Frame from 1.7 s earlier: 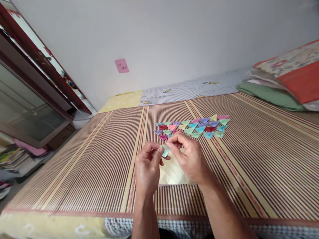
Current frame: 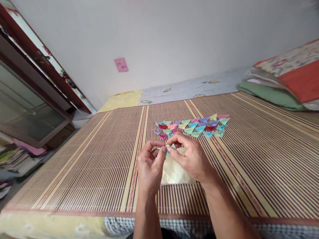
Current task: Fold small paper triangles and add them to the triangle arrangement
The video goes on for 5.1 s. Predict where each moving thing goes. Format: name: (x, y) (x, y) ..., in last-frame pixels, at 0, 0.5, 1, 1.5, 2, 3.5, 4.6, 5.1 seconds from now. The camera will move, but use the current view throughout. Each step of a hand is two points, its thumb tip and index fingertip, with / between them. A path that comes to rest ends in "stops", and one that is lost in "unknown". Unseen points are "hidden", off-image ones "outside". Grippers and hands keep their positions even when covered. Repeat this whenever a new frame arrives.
light green folded paper triangle: (168, 151) (168, 151) (169, 154) (167, 151) (168, 151) (167, 146) stops
right hand: (169, 147)/(168, 149) (168, 145)/(168, 149) (168, 147)/(168, 152) (170, 147)/(169, 150) (169, 145)/(169, 149) (171, 145)/(170, 148) (176, 142)/(174, 145) (176, 144)/(173, 146)

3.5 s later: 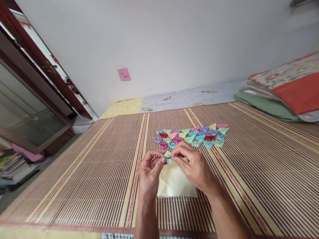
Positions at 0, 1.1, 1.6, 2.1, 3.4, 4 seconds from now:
light green folded paper triangle: (168, 157) (168, 156) (168, 155) (168, 160) (166, 163) (167, 164)
right hand: (172, 156)/(171, 160) (177, 153)/(176, 156) (177, 155)/(175, 157) (172, 161)/(166, 158) (166, 167)/(163, 164) (167, 163)/(163, 163)

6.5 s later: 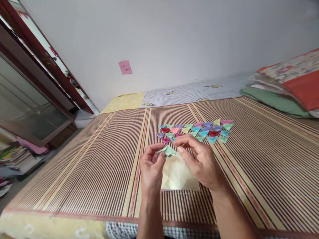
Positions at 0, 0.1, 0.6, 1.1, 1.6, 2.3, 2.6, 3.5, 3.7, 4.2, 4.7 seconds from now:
light green folded paper triangle: (168, 151) (169, 152) (172, 156) (175, 157) (174, 157) (171, 156) (170, 157) (170, 157) (170, 158) (173, 156) (167, 153)
left hand: (168, 151)/(163, 146) (169, 151)/(164, 147) (174, 156)/(172, 148) (177, 159)/(179, 149) (172, 152)/(169, 149) (170, 151)/(165, 148) (169, 151)/(165, 148) (172, 156)/(169, 150) (171, 157)/(169, 151) (173, 155)/(171, 150) (166, 152)/(164, 148)
right hand: (180, 148)/(174, 147) (180, 146)/(175, 148) (178, 155)/(174, 153) (182, 158)/(176, 158) (183, 152)/(179, 151) (172, 155)/(170, 158) (170, 153)/(170, 159) (173, 151)/(172, 156) (173, 151)/(172, 157) (177, 145)/(174, 150) (179, 151)/(175, 149)

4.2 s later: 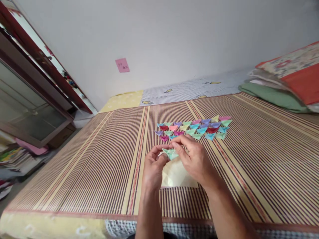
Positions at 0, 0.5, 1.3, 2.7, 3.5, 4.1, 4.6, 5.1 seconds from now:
light green folded paper triangle: (170, 154) (164, 151) (166, 150) (243, 132) (235, 130) (237, 120) (234, 119) (232, 117)
left hand: (170, 153)/(168, 148) (163, 150)/(161, 146) (166, 150)/(163, 146) (145, 146)/(143, 143) (147, 145)/(146, 142) (147, 146)/(146, 143) (148, 146)/(147, 143) (150, 146)/(149, 143)
right hand: (174, 143)/(171, 148) (176, 149)/(173, 147) (174, 148)/(171, 149) (253, 135)/(251, 134) (236, 126)/(237, 123) (238, 116)/(239, 114) (235, 114)/(236, 112) (234, 113)/(236, 111)

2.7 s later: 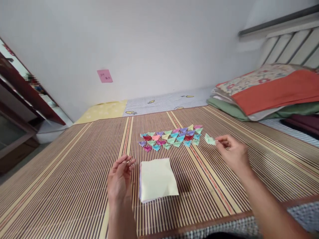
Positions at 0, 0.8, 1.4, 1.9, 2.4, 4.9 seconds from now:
light green folded paper triangle: (210, 139) (207, 137) (208, 128) (206, 127) stops
left hand: (127, 160)/(126, 157) (130, 159)/(129, 155) (130, 159)/(129, 156) (131, 160)/(130, 156) (133, 159)/(132, 156) (134, 159)/(133, 156)
right hand: (217, 142)/(216, 141) (207, 134)/(208, 131) (208, 125)/(209, 123) (206, 124)/(206, 122) (205, 123)/(206, 121) (207, 115)/(209, 113)

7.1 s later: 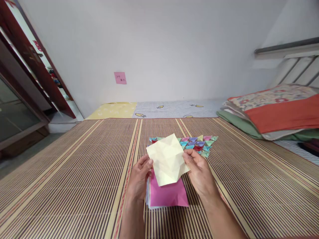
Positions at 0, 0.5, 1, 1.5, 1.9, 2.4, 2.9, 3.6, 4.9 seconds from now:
pale yellow paper sheet: (167, 160) (163, 159) (163, 152) (161, 157) (161, 158) (162, 158) (161, 158) (155, 158) (157, 155)
left hand: (155, 159)/(153, 154) (154, 161)/(151, 168) (152, 156)/(148, 161) (165, 158)/(159, 160) (165, 159)/(159, 154) (166, 160)/(160, 159) (166, 160)/(164, 168) (158, 158)/(155, 161) (163, 158)/(163, 158)
right hand: (183, 154)/(181, 156) (178, 155)/(179, 160) (176, 154)/(181, 160) (171, 157)/(173, 151) (172, 157)/(176, 160) (175, 154)/(178, 161) (176, 154)/(180, 163) (179, 158)/(175, 144) (172, 157)/(175, 163)

